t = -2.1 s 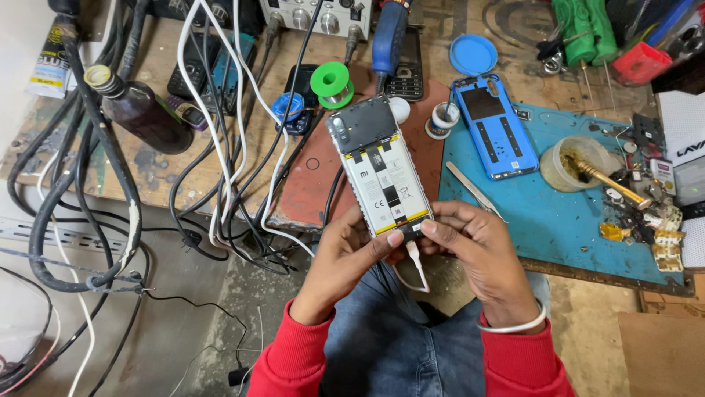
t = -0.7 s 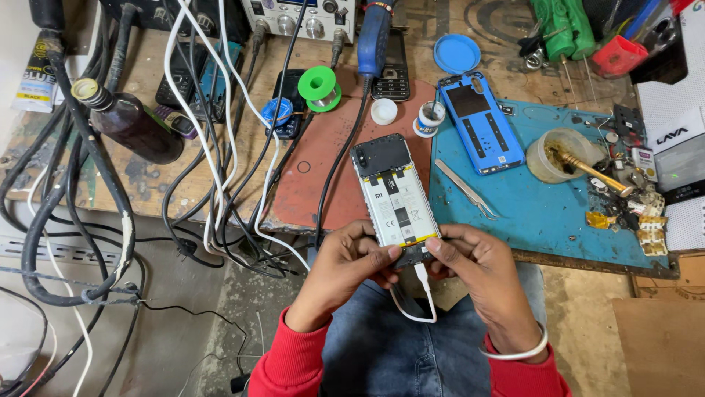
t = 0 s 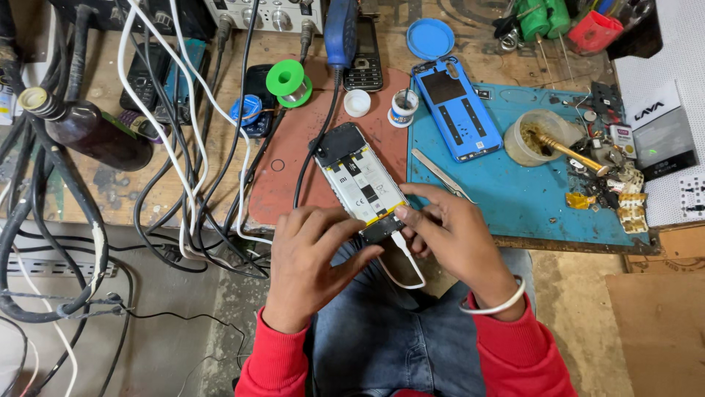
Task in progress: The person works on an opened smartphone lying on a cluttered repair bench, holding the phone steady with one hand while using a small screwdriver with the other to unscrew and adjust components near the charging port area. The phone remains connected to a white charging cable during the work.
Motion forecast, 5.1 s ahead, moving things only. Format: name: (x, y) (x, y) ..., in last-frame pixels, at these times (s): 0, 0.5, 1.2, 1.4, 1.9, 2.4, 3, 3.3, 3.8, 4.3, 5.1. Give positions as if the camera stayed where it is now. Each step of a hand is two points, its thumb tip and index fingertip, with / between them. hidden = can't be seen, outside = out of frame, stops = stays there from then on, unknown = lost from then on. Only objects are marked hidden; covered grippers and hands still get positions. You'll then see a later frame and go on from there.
gold precision screwdriver: (573, 154) (573, 154) (582, 160) (590, 169) (628, 197) (505, 267) (499, 275) (491, 284) (496, 286) (493, 295) (624, 190)
translucent plastic tub of flux: (534, 138) (534, 138) (534, 138) (534, 138) (534, 138) (534, 138) (534, 138) (534, 138) (534, 138) (534, 138) (554, 192)
small black phone speaker cover: (382, 228) (385, 209) stops
white charging cable: (421, 280) (434, 255) (465, 260) stops
left hand: (373, 252)/(357, 225) (370, 241)/(372, 216) (378, 241)/(373, 214) (376, 240)/(371, 216) (381, 234)/(376, 223) (490, 240)/(491, 219) (485, 259)/(491, 235) (482, 260)/(483, 235) (488, 268)/(486, 243) (484, 270)/(484, 245) (476, 260)/(513, 205)
right hand: (402, 213)/(397, 191) (400, 206)/(404, 181) (594, 170)/(608, 161) (616, 191)/(621, 183) (659, 210)/(664, 212) (501, 292)/(536, 290) (511, 295)/(514, 284) (516, 284)/(486, 308) (513, 279)/(489, 286) (511, 281)/(491, 313) (524, 214)/(607, 191)

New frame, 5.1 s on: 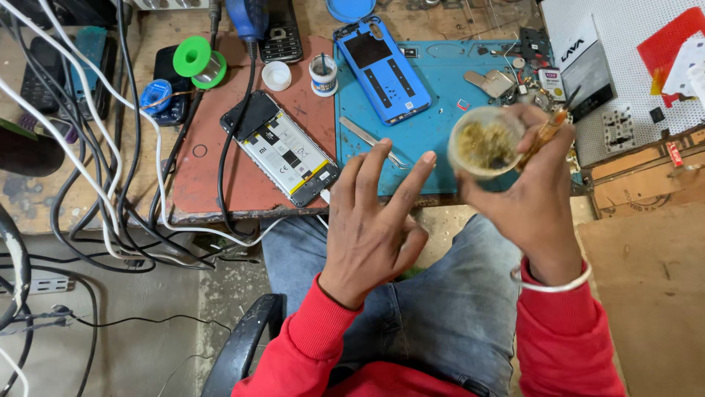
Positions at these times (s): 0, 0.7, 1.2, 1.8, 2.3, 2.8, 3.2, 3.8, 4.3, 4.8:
gold precision screwdriver: (546, 132) (600, 127) (496, 92) (396, 59) (475, 158) (483, 41) (456, 54) (455, 57) (448, 81) (368, 105)
translucent plastic tub of flux: (487, 144) (507, 151) outside hidden hidden hidden hidden hidden hidden hidden
left hand: (409, 222)/(430, 160) (357, 212)/(373, 181) (281, 237)/(269, 212) (286, 185)/(267, 167) (313, 221)/(292, 184) (316, 213)/(304, 187) (315, 211)/(305, 185) (315, 211)/(305, 185) (315, 209)/(296, 178) (314, 205)/(292, 184)
right hand: (456, 170)/(526, 135) (497, 181)/(564, 149) outside (417, 66)/(413, 74) (468, 159)/(479, 157) (455, 40)/(480, 30) (426, 74)/(445, 59) (426, 75)/(446, 59) (414, 96)/(431, 81) (359, 138)/(360, 120)

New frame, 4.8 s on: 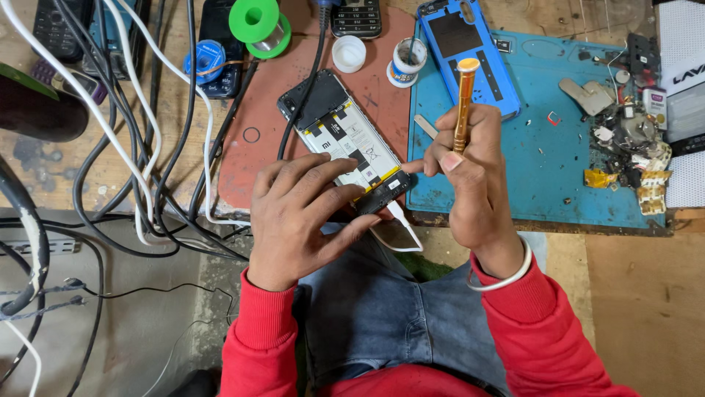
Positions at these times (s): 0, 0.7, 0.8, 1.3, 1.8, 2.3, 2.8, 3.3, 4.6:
gold precision screwdriver: (464, 112) (451, 95) (451, 93) (494, 126) (457, 138) (473, 132) (472, 126) (450, 132) (489, 115)
right hand: (449, 151)/(445, 126) (459, 133)/(434, 118) (461, 129)/(433, 115) (454, 162)/(468, 149) (425, 173)/(437, 170) (448, 160)/(451, 152) (448, 154)/(450, 151) (405, 168)/(434, 155) (464, 135)/(467, 139)

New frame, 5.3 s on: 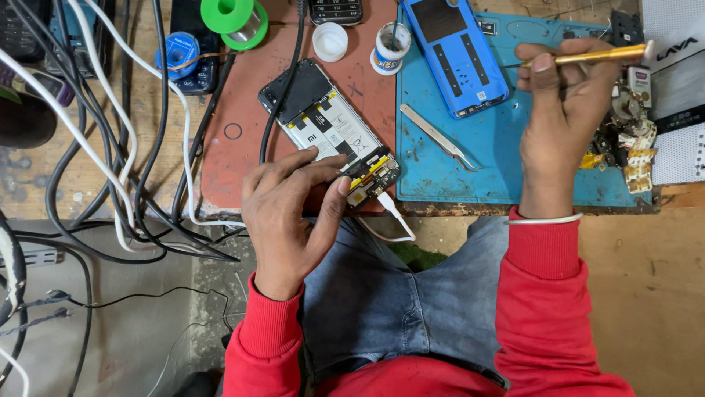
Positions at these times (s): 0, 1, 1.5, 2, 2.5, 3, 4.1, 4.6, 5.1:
gold precision screwdriver: (584, 57) (548, 55) (504, 149) (472, 164) (470, 164) (453, 153) (446, 141) (425, 146) (417, 152)
small black phone speaker cover: (363, 163) (366, 163) (361, 162) (360, 165) (360, 165) (360, 165) (322, 192) hidden hidden
right hand: (546, 54)/(569, 46) (512, 56)/(525, 51) (473, 150)/(506, 139) (441, 167)/(469, 159) (439, 169)/(466, 160) (418, 168)/(458, 131) (417, 160)/(478, 117) (404, 164)/(446, 121) (414, 169)/(445, 136)

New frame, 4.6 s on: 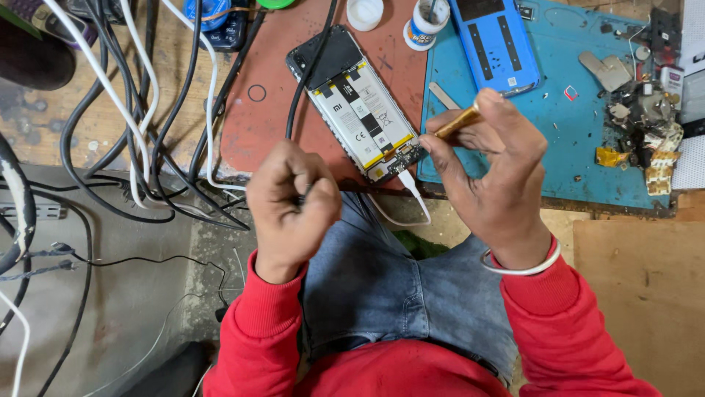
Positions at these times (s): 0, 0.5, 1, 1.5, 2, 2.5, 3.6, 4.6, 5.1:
gold precision screwdriver: (456, 124) (446, 131) (477, 119) (463, 123) (481, 126) (511, 185) (440, 182) (431, 190) (405, 209)
left hand: (337, 178)/(315, 183) (387, 205)/(398, 170) (389, 202)/(395, 166) (389, 203)/(395, 167) (389, 202)/(395, 166) (357, 214)/(383, 178) (379, 187)/(367, 174) (378, 203)/(378, 173) (376, 199)/(371, 165)
right hand: (430, 143)/(486, 96) (438, 150)/(480, 114) (439, 142)/(533, 83) (434, 150)/(513, 98) (440, 147)/(537, 111) (474, 187)/(545, 154) (441, 164)/(418, 149) (421, 176)/(408, 156) (408, 221)/(389, 182)

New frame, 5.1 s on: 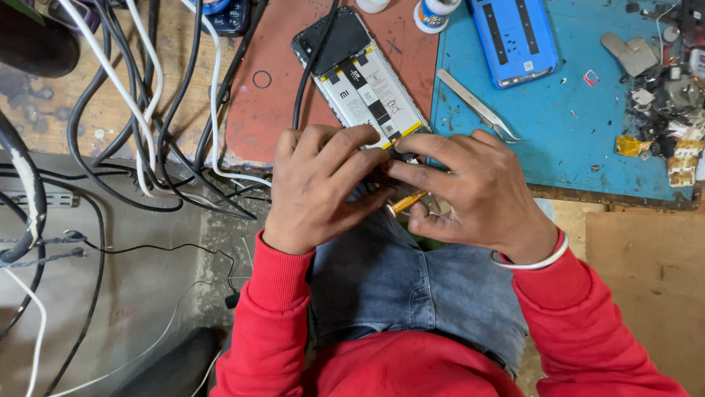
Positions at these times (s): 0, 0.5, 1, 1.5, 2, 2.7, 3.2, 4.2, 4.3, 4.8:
gold precision screwdriver: (413, 200) (453, 182) (450, 186) (442, 185) (441, 193) (444, 197) (637, 60) (592, 53) (602, 50) (534, 79)
left hand: (384, 189)/(379, 154) (397, 186)/(385, 159) (403, 184)/(388, 159) (406, 183)/(389, 158) (407, 181)/(389, 158) (401, 175)/(410, 150) (396, 184)/(406, 151) stops
right hand: (417, 212)/(397, 172) (438, 186)/(433, 138) (426, 195)/(430, 137) (441, 187)/(426, 141) (434, 196)/(426, 153) (437, 184)/(429, 155) (587, 52)/(615, 38) (552, 52)/(574, 42) (563, 48)/(592, 35) (495, 88)/(596, 34)

